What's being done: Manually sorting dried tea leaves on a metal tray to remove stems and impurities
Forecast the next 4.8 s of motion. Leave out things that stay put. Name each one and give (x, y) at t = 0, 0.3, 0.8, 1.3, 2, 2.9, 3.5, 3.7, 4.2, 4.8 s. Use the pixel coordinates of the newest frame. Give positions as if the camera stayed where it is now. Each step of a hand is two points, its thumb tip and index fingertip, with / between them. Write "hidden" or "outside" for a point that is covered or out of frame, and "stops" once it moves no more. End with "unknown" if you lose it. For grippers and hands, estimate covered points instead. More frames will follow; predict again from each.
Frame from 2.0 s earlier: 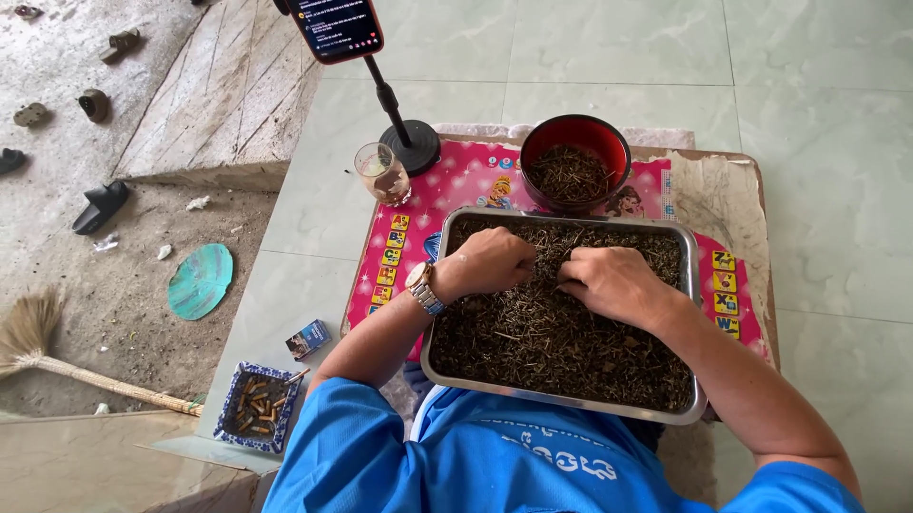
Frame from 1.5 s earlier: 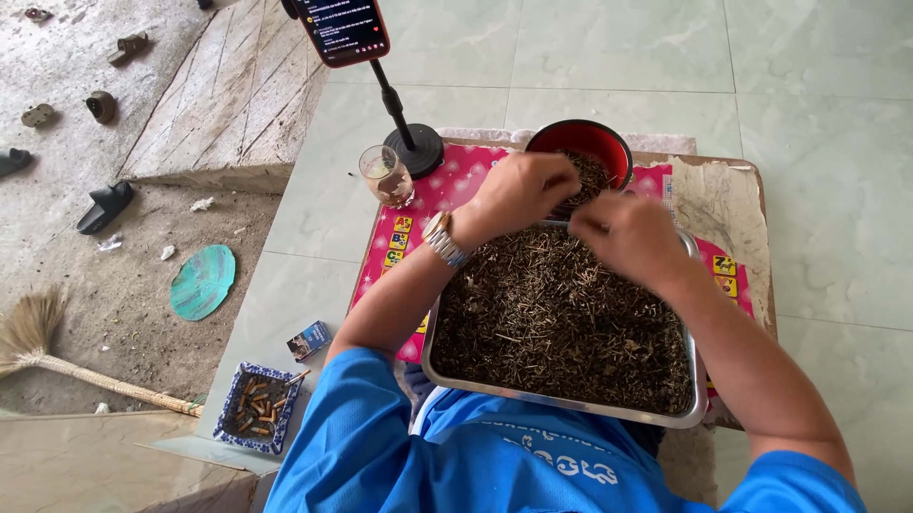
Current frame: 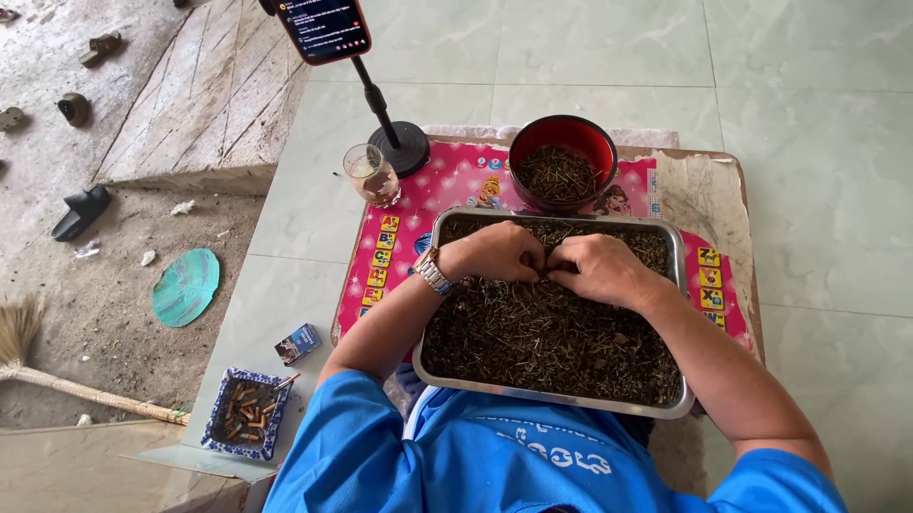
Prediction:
left hand: (538, 279)/(541, 269) (535, 268)/(535, 262) (534, 263)/(530, 257) (534, 257)/(532, 249) (548, 154)/(551, 149) (527, 268)/(529, 259) (517, 263)/(519, 254) (519, 259)/(521, 250) (522, 255)/(528, 246) (561, 179)/(567, 168)
right hand: (552, 273)/(551, 267) (554, 256)/(545, 253) (571, 234)/(553, 222) (552, 237)/(548, 228) (547, 277)/(547, 267) (557, 257)/(552, 256) (567, 250)/(560, 248) (570, 247)/(556, 245) (558, 249)/(549, 241) (557, 252)/(551, 249)

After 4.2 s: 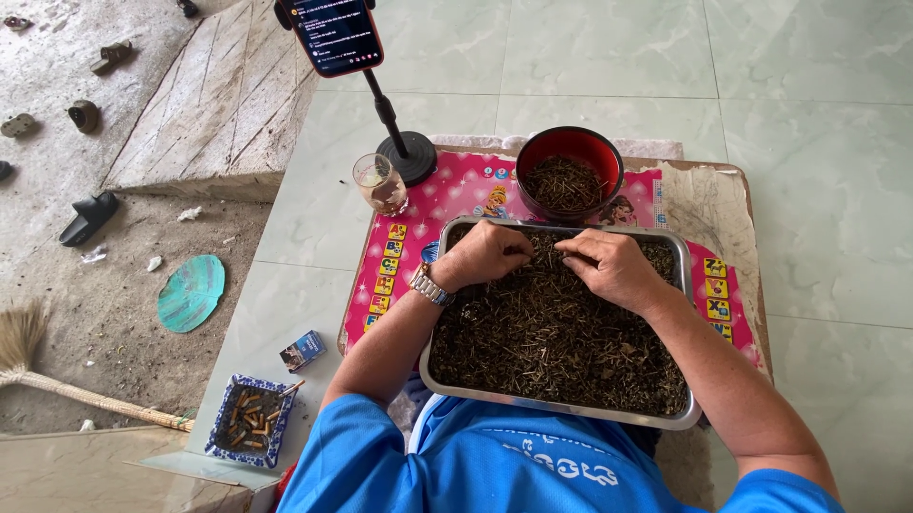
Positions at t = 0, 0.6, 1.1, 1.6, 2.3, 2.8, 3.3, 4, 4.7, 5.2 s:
left hand: (528, 262)/(534, 254) (568, 188)/(574, 176) (533, 245)/(535, 237) (512, 272)/(513, 257) (540, 286)/(542, 285) (533, 304)/(539, 289) (519, 305)/(525, 300) (540, 304)/(535, 291) (541, 268)/(539, 269) (544, 258)/(543, 248)
right hand: (565, 257)/(555, 249) (564, 260)/(557, 257) (576, 223)/(571, 220) (569, 249)/(569, 236) (558, 280)/(557, 280) (572, 198)/(571, 165) (552, 312)/(566, 301) (558, 300)/(568, 292) (555, 306)/(558, 302) (583, 232)/(586, 230)

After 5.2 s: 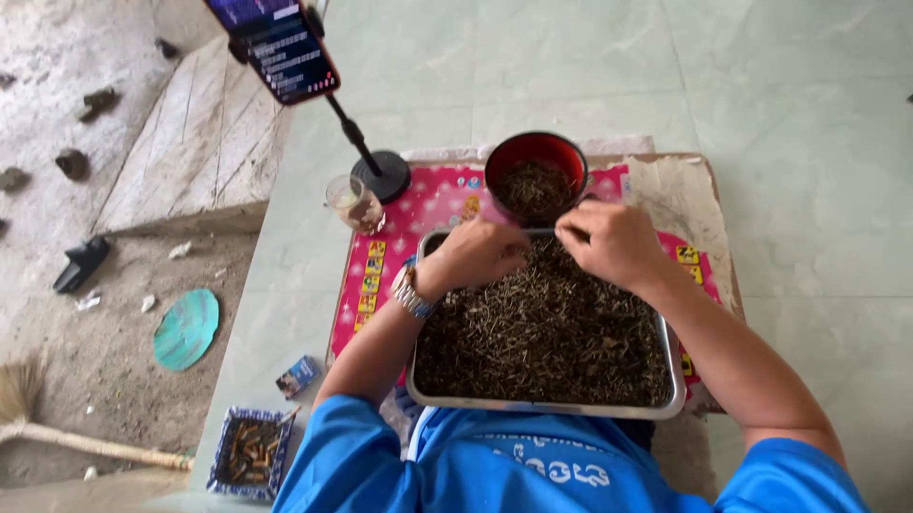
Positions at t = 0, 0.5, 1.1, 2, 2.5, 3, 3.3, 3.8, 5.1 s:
left hand: (525, 263)/(525, 253) (520, 298)/(517, 292) (523, 231)/(521, 225) (516, 291)/(517, 283) (517, 284)/(513, 278) (521, 267)/(523, 259) (553, 169)/(555, 143) (511, 276)/(510, 261) (531, 176)/(532, 169)
right hand: (560, 234)/(564, 231) (538, 305)/(538, 295) (528, 214)/(536, 218) (544, 286)/(541, 289) (540, 279)/(537, 276) (533, 289)/(534, 281) (533, 284)/(534, 282) (539, 283)/(536, 280) (534, 300)/(532, 293)

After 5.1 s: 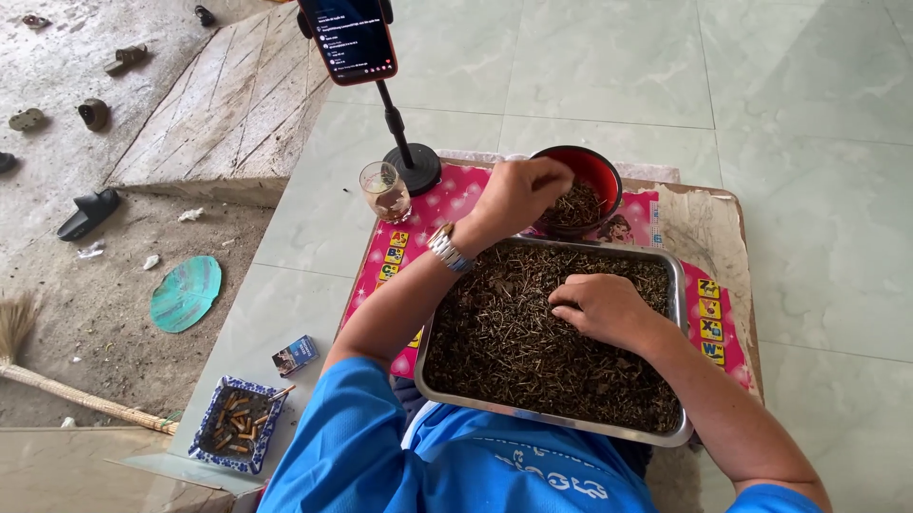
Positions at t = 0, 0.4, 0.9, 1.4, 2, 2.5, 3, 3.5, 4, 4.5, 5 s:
left hand: (571, 188)/(573, 181) (543, 264)/(543, 254) (527, 299)/(530, 291) (530, 302)/(533, 292) (533, 302)/(530, 293) (532, 298)/(519, 289) (532, 299)/(524, 286) (525, 292)/(523, 289) (526, 291)/(533, 280) (532, 271)/(531, 263) (544, 251)/(543, 244)
right hand: (553, 311)/(552, 304) (557, 297)/(559, 294) (561, 298)/(560, 299) (576, 233)/(575, 234) (558, 305)/(552, 302) (556, 299)/(556, 299) (565, 187)/(568, 172) (551, 306)/(547, 299) (546, 293)/(544, 293) (571, 191)/(569, 189) (552, 294)/(555, 289)

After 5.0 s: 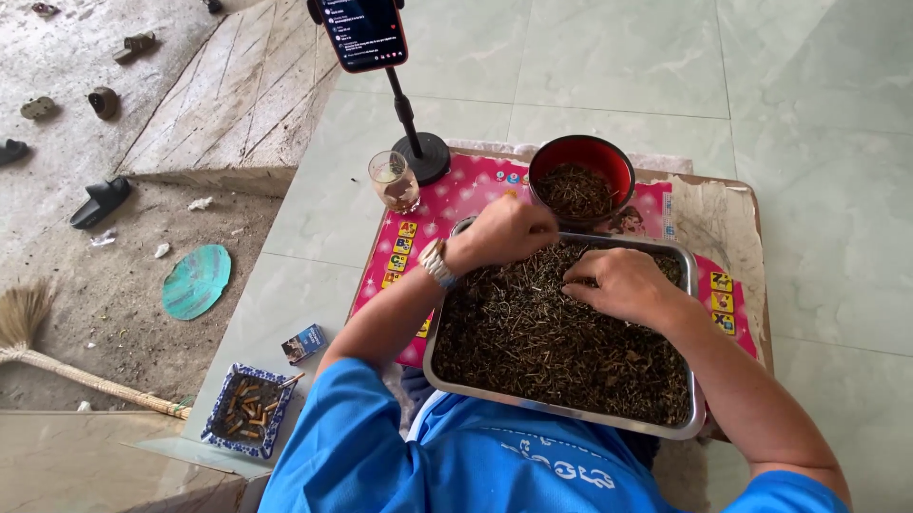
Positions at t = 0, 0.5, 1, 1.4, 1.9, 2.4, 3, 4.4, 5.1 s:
clump of dried tea leaves: hidden hidden hidden hidden hidden hidden hidden (554, 289) (553, 320)
left hand: (555, 242)/(554, 235) (556, 271)/(557, 264) (547, 295)/(548, 285) (547, 298)/(548, 287) (542, 278)/(541, 271) (554, 244)/(551, 240) (548, 262)/(554, 246) (551, 304)/(566, 272) (524, 327)/(548, 309)
right hand: (563, 285)/(566, 281) (562, 295)/(565, 289) (575, 267)/(573, 272) (591, 188)/(589, 164) (563, 293)/(562, 289) (557, 289)/(558, 290) (565, 267)/(564, 269) (574, 292)/(569, 290) (564, 336)/(558, 314)

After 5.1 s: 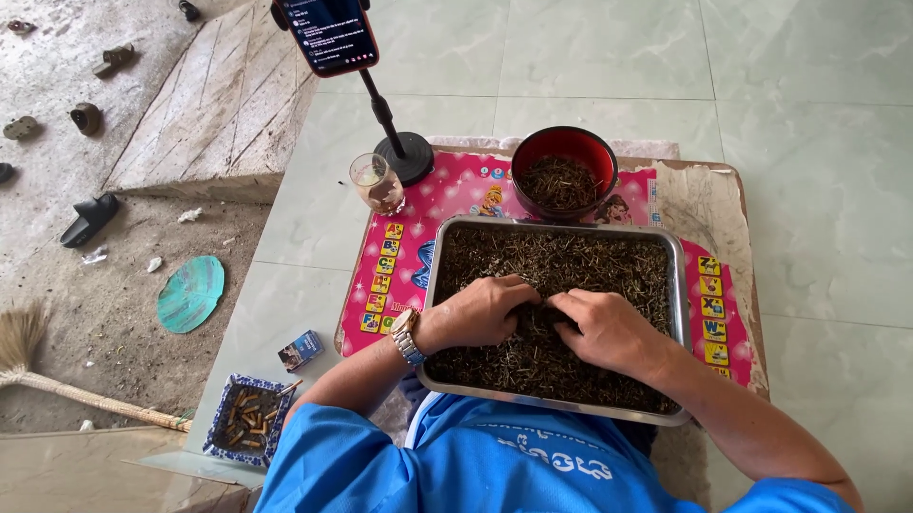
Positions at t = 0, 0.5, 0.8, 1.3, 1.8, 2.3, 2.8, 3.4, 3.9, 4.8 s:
clump of dried tea leaves: (542, 312) (546, 297) (548, 285) hidden hidden hidden hidden hidden hidden hidden
left hand: (514, 321)/(536, 302) (536, 305)/(539, 295) (538, 295)/(537, 290) (541, 280)/(543, 276) (541, 275)/(540, 269) (555, 250)/(552, 245) (566, 224)/(565, 216) (521, 287)/(519, 270) (528, 297)/(528, 298) (541, 256)/(544, 244)
right hand: (554, 327)/(547, 306) (553, 314)/(558, 294) (556, 295)/(559, 293) (554, 270)/(554, 271) (541, 194)/(547, 175) (558, 298)/(556, 287) (557, 284)/(557, 283) (554, 213)/(552, 192) (561, 306)/(558, 299) (554, 293)/(553, 291)

